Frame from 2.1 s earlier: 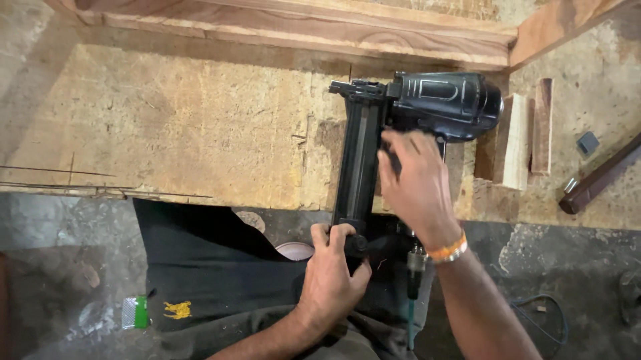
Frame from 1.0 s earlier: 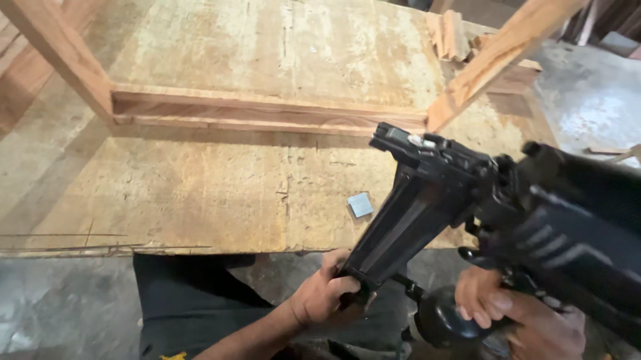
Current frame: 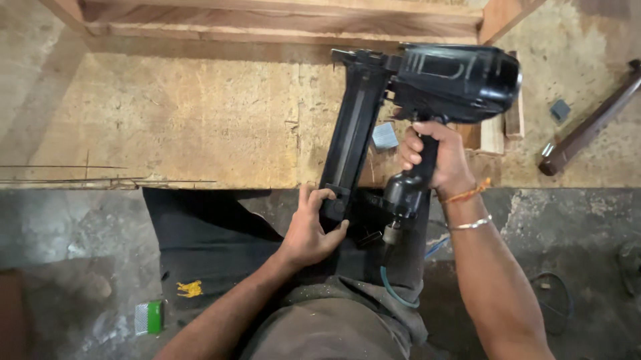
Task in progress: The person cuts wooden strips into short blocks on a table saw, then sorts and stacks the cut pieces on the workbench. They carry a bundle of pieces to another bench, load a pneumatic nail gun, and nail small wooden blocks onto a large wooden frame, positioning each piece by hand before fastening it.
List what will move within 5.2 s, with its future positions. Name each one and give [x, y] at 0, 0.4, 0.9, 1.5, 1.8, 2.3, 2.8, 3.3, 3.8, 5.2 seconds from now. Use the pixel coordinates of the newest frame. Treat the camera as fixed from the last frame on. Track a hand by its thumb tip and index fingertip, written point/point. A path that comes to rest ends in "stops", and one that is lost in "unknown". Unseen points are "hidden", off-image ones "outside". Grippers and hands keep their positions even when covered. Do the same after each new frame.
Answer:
black pneumatic nail gun: [406, 120] [375, 110] [376, 119] [364, 116] [367, 115] [355, 119] [352, 122] [368, 121] [362, 123] [371, 114]
wide silver nail strip: [385, 136] [385, 136] [385, 136] hidden hidden hidden [535, 136] hidden hidden [533, 136]
short silver nail strip: [560, 110] [560, 110] [560, 110] [560, 110] [560, 110] [560, 110] [560, 110] [560, 110] [560, 110] [372, 135]
flat reddish wooden block: [514, 118] [514, 118] [514, 118] [514, 118] [514, 118] [514, 118] [514, 118] [544, 82] [540, 112] [509, 118]
left hand: [345, 223]/[332, 193] [348, 216]/[328, 187] [348, 214]/[330, 186] [349, 212]/[329, 182] [351, 207]/[328, 174] [345, 209]/[322, 178] [344, 213]/[323, 186] [354, 213]/[333, 186] stops
right hand: [423, 126]/[424, 144] [397, 101]/[394, 111] [363, 255]/[360, 236] [545, 112]/[569, 100] [456, 155]/[450, 132] [401, 189]/[409, 158] [533, 143]/[542, 145] [546, 109]/[561, 104] [555, 127]/[556, 124] [385, 151]/[388, 132]

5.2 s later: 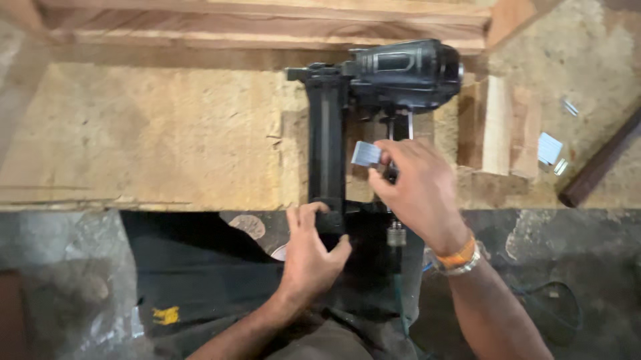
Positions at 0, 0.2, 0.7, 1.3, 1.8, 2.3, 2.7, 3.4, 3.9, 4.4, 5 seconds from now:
black pneumatic nail gun: [371, 120] [371, 123] [374, 124] [365, 151] [349, 187] [361, 186] [346, 191] [346, 191] [346, 191] [350, 188] [541, 188]
short silver nail strip: [367, 154] [352, 152] [330, 152] [319, 157] hidden hidden hidden hidden hidden hidden hidden
pale wooden block: [497, 126] [497, 126] [497, 126] [497, 126] [497, 126] [525, 103] [470, 66] [469, 33] [469, 36] [470, 33] [465, 36]
short wooden block: [473, 126] [473, 126] [473, 126] [473, 126] [473, 126] [473, 126] [473, 126] [473, 126] [516, 93] [560, 31] [560, 31]
flat reddish wooden block: [525, 132] [525, 132] [525, 132] [525, 132] [525, 132] [525, 132] [525, 132] [525, 132] [561, 92] [568, 82] [568, 82]
left hand: [343, 237]/[322, 207] [345, 236]/[323, 205] [345, 238]/[323, 206] [331, 200]/[305, 172] [334, 187]/[315, 159] [349, 169]/[333, 137] [435, 100]/[430, 64] [445, 51]/[447, 35] [439, 56]/[456, 28] [440, 56]/[454, 32] [438, 57]/[439, 9]
right hand: [381, 172]/[385, 151] [362, 165]/[361, 145] [373, 150]/[379, 134] [387, 147]/[381, 158] [422, 184]/[426, 184] [518, 146]/[516, 129] [421, 160]/[432, 141] [399, 189]/[399, 185] [477, 134]/[522, 108] [408, 191]/[404, 190] [542, 184]/[544, 207]

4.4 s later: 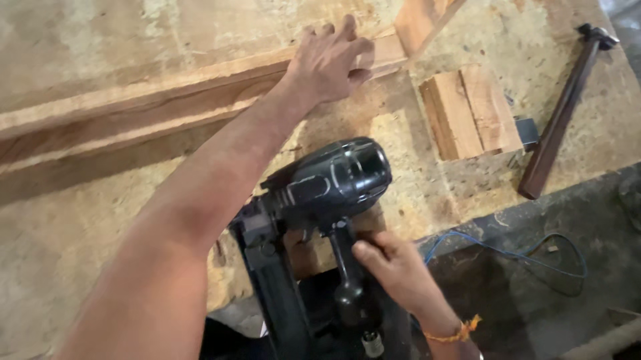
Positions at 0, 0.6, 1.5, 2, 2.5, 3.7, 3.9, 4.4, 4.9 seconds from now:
black pneumatic nail gun: [311, 238] [493, 204] [489, 71] [488, 65] [448, 115] [440, 100] [446, 104] [369, 234] [358, 235]
pale wooden block: [383, 50] [378, 53] [376, 57] [374, 56] [318, 113] [315, 113] [318, 113] [333, 110] [333, 110]
left hand: [360, 80]/[366, 54] [359, 82]/[344, 34] [354, 71]/[346, 32] [354, 72]/[345, 33] [305, 137]/[284, 88] [296, 142]/[272, 96] [291, 129]/[276, 95] [295, 143]/[272, 94] [299, 136]/[273, 82]
right hand: [364, 237]/[362, 233] [491, 206]/[500, 231] [461, 60]/[472, 70] [468, 54]/[474, 64] [432, 138]/[431, 141] [419, 114]/[430, 119] [434, 127]/[438, 135] [386, 236]/[392, 248] [373, 238]/[383, 243]

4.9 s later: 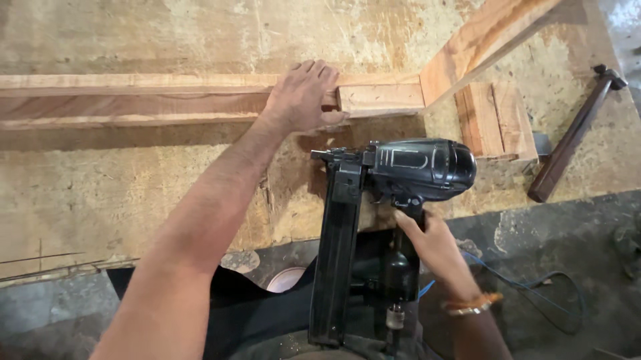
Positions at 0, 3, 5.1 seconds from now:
black pneumatic nail gun: [379, 220] [382, 205] [382, 205]
short wooden block: [481, 120] [522, 105] [522, 108]
flat reddish wooden block: [514, 120] [555, 98] [579, 102]
right hand: [399, 214]/[406, 223] [513, 134]/[540, 111] [512, 133]/[544, 124]

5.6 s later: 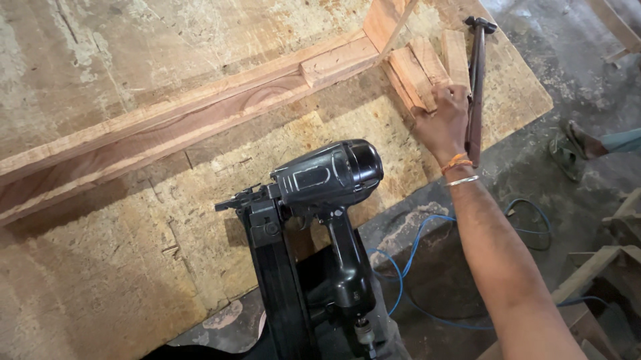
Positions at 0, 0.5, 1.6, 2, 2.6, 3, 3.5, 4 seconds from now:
black pneumatic nail gun: [304, 230] [304, 230] [304, 230] [304, 230] [307, 224] [182, 169] [17, 151] [75, 115]
short wooden block: [413, 78] [354, 82] outside outside [41, 173] [46, 170] [46, 172] [3, 187]
right hand: [417, 107]/[432, 90] [380, 122]/[381, 95] [33, 188]/[29, 184] [202, 151]/[200, 122] [341, 187]/[336, 194] [234, 136]/[257, 148] [98, 134]/[106, 129] [123, 101]/[132, 100]

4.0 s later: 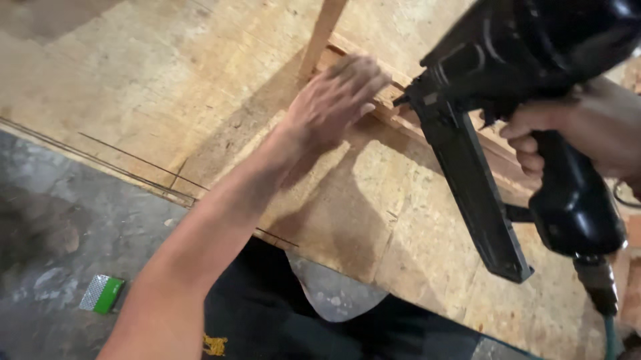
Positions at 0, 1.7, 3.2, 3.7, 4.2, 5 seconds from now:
black pneumatic nail gun: [516, 125] [510, 219] [456, 270] stops
right hand: [513, 130]/[521, 137] [499, 232]/[497, 239] outside outside [594, 260]/[625, 241] [637, 306]/outside

